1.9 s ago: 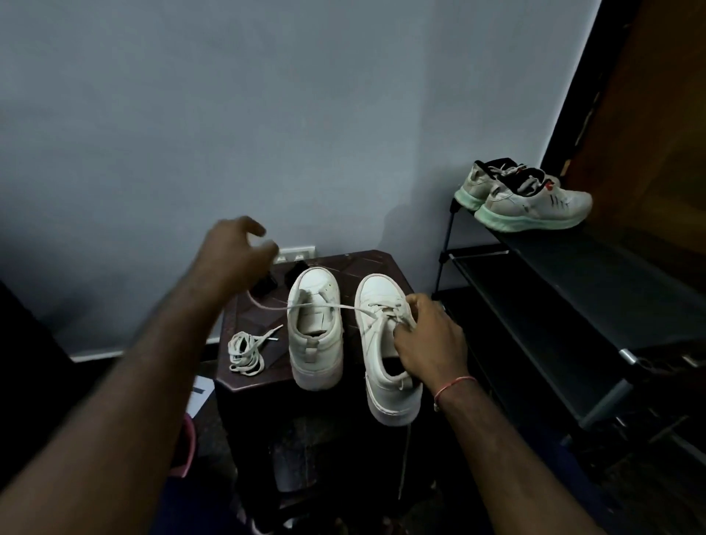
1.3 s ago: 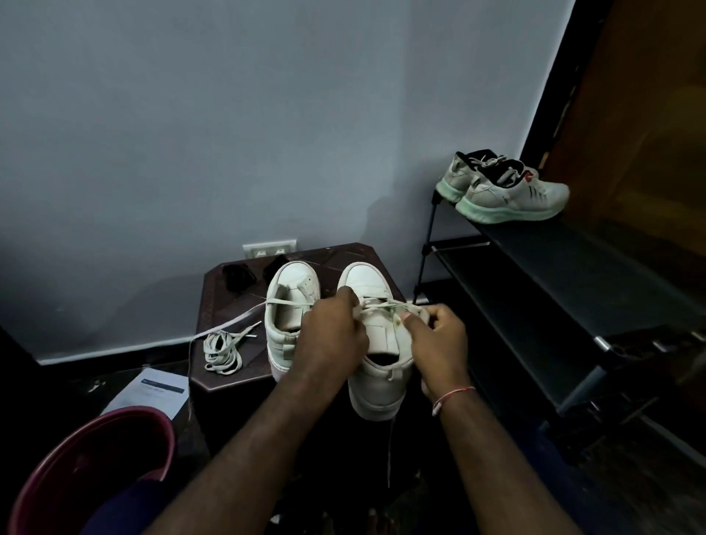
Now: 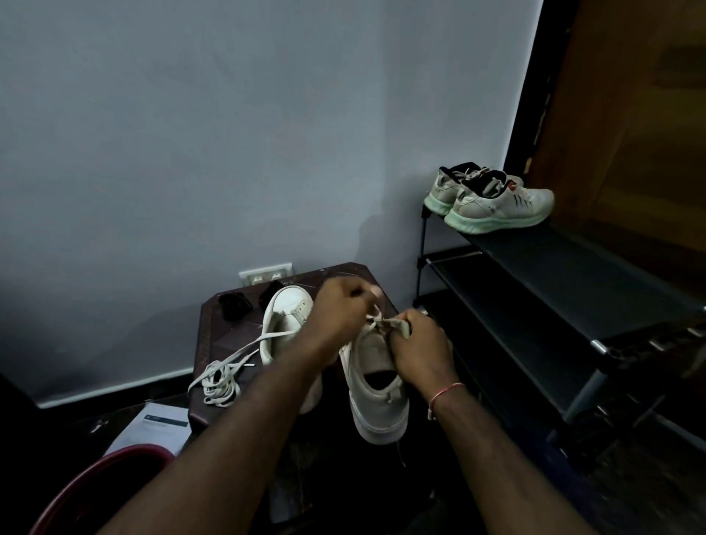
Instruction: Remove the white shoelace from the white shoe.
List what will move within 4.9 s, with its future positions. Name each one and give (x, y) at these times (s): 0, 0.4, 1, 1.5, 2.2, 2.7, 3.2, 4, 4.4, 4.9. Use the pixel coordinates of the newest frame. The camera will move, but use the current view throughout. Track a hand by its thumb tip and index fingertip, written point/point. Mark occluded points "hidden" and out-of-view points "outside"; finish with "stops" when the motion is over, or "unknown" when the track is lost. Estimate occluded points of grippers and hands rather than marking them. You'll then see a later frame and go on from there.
white shoelace: (374, 319) (375, 322) (374, 323) (366, 344) (332, 310) (382, 323) (352, 322) (364, 326) (357, 328) (353, 322)
left hand: (373, 292)/(381, 301) (367, 315)/(360, 318) (374, 299)/(376, 317) (364, 295)/(360, 298) (310, 238)/(312, 241) (368, 317)/(365, 315) (359, 242)/(363, 250) (350, 338)/(345, 341) (352, 340)/(348, 336) (351, 333)/(346, 339)
right hand: (391, 324)/(392, 332) (386, 324)/(390, 330) (388, 329)/(391, 333) (386, 324)/(389, 333) (387, 328)/(388, 330) (390, 326)/(388, 332) (390, 329)/(382, 320) (391, 341)/(386, 330) (381, 343)/(366, 334) (364, 317)/(370, 319)

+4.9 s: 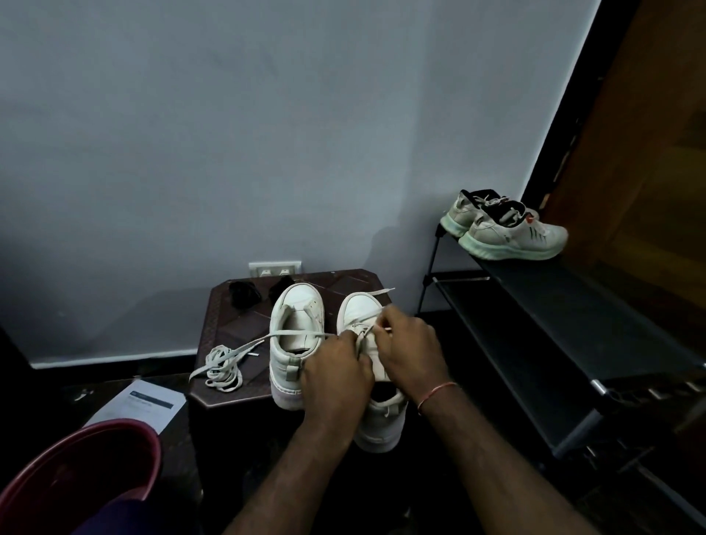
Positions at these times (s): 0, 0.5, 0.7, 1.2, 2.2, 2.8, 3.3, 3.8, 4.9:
white shoelace: (365, 328) (365, 330) (377, 322) (371, 323) (373, 326) (365, 327) (370, 332) (429, 351) (378, 330)
left hand: (362, 338)/(355, 343) (366, 338)/(365, 329) (358, 340)/(362, 333) (361, 339)/(362, 334) (357, 343)/(358, 339) (361, 342)/(361, 339) (364, 338)/(360, 337) (347, 343)/(350, 338) (372, 353)/(367, 342)
right hand: (375, 324)/(380, 327) (371, 339)/(369, 330) (400, 299)/(395, 304) (369, 341)/(370, 326) (386, 305)/(381, 312) (373, 329)/(371, 323) (370, 337)/(367, 327) (437, 286)/(435, 288) (370, 288)/(354, 287)

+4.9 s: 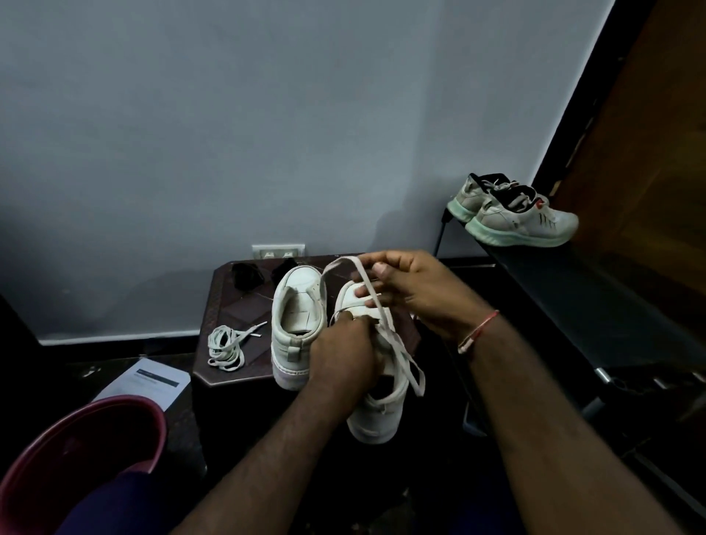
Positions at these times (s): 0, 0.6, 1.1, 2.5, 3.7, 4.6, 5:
white shoelace: (381, 312) (379, 331) (379, 322) (388, 325) (385, 311) (404, 308) (424, 340)
left hand: (374, 335)/(370, 324) (375, 337)/(368, 330) (373, 344)/(373, 324) stops
right hand: (373, 269)/(357, 268) (380, 316)/(384, 321) (384, 318)/(382, 321) (401, 325)/(382, 314) (380, 316)/(384, 324) (431, 251)/(421, 262) (454, 245)/(442, 245)

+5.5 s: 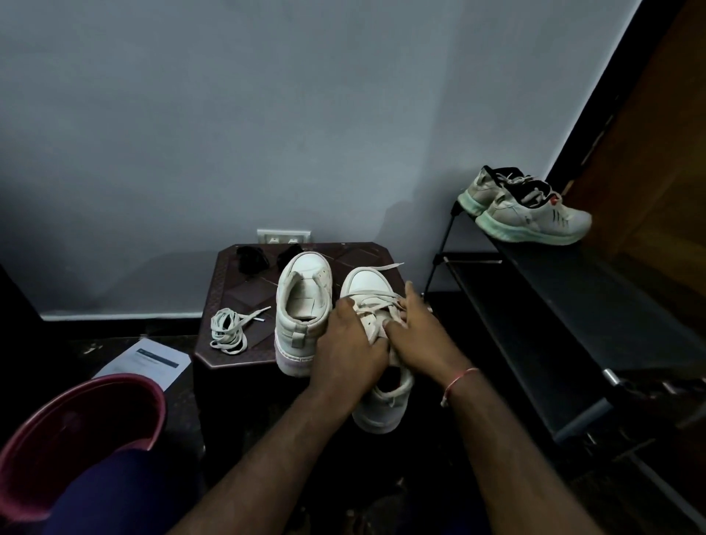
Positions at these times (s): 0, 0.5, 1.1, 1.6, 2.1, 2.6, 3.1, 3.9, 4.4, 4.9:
white sneaker: (384, 343) (388, 347) (387, 347) (392, 349) stops
white shoelace: (378, 302) (391, 306) (364, 301) (426, 330) (372, 314) (371, 307) (372, 316) (373, 301) (372, 321) (371, 321)
left hand: (381, 331)/(358, 309) (380, 349)/(394, 314) (373, 341)/(373, 335) (377, 338)/(370, 342) (382, 340)/(369, 324) (380, 341)/(371, 329) (383, 337)/(376, 328) (380, 341)/(370, 335) stops
right hand: (380, 315)/(405, 280) (401, 315)/(388, 300) (370, 300)/(369, 307) (427, 248)/(423, 277) (373, 306)/(364, 303) (373, 287)/(376, 285) (370, 301)/(368, 299) (385, 268)/(374, 264) (368, 303)/(363, 302) (370, 303)/(362, 300)

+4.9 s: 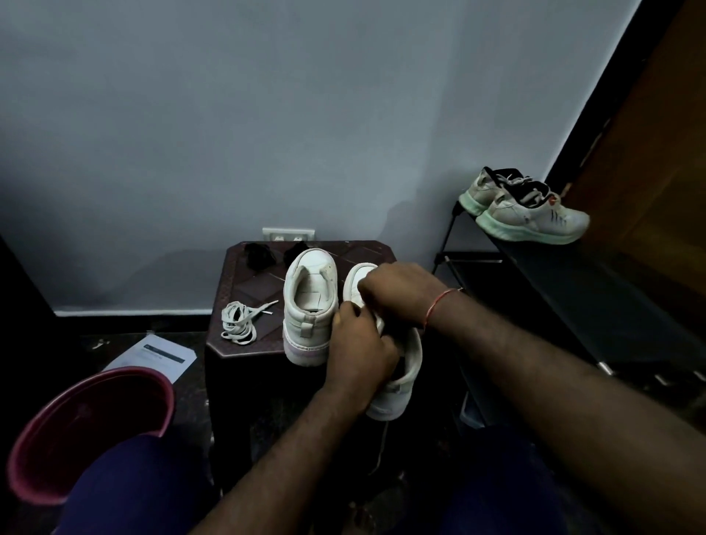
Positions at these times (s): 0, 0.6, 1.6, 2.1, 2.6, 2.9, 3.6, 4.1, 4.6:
white sneaker: (397, 343) (396, 342) (393, 342) (395, 342) (394, 337) (393, 338) (381, 341) (375, 334) (376, 333)
white shoelace: (375, 313) (373, 306) (366, 296) (371, 304) (391, 263) (416, 278) (393, 290) (306, 208) (261, 278)
left hand: (382, 335)/(375, 324) (381, 333)/(374, 322) (379, 330)/(372, 324) (382, 331)/(374, 318) (378, 332)/(370, 328) (374, 317)/(372, 301) (380, 282)/(379, 271) (271, 157)/(271, 153) (364, 254)/(358, 238)
right hand: (373, 296)/(367, 293) (373, 297)/(357, 290) (373, 272)/(363, 270) (368, 300)/(353, 273) (400, 223)/(397, 230) (434, 220)/(444, 225) (392, 298)/(392, 300) (386, 294)/(392, 299) (380, 292)/(382, 293)

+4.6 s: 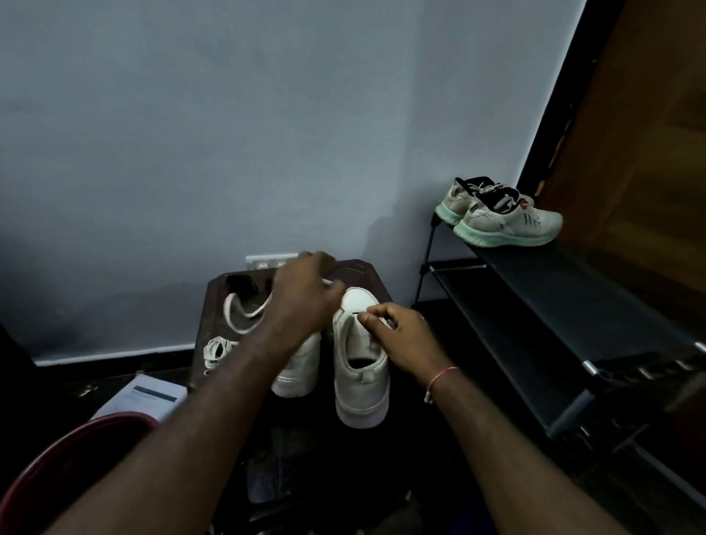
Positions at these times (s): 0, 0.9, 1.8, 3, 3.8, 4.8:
white shoelace: (237, 313) (313, 283) (315, 280) (297, 279) (294, 277) (322, 306)
left hand: (339, 279)/(332, 263) (426, 295)/(436, 295) (453, 311)/(462, 310) (388, 309)/(391, 314) (400, 322)/(384, 322) (385, 317)/(378, 329)
right hand: (359, 314)/(363, 314) (442, 302)/(436, 309) (464, 229)/(444, 250) (403, 302)/(409, 342) (387, 321)/(402, 353) (407, 319)/(419, 321)

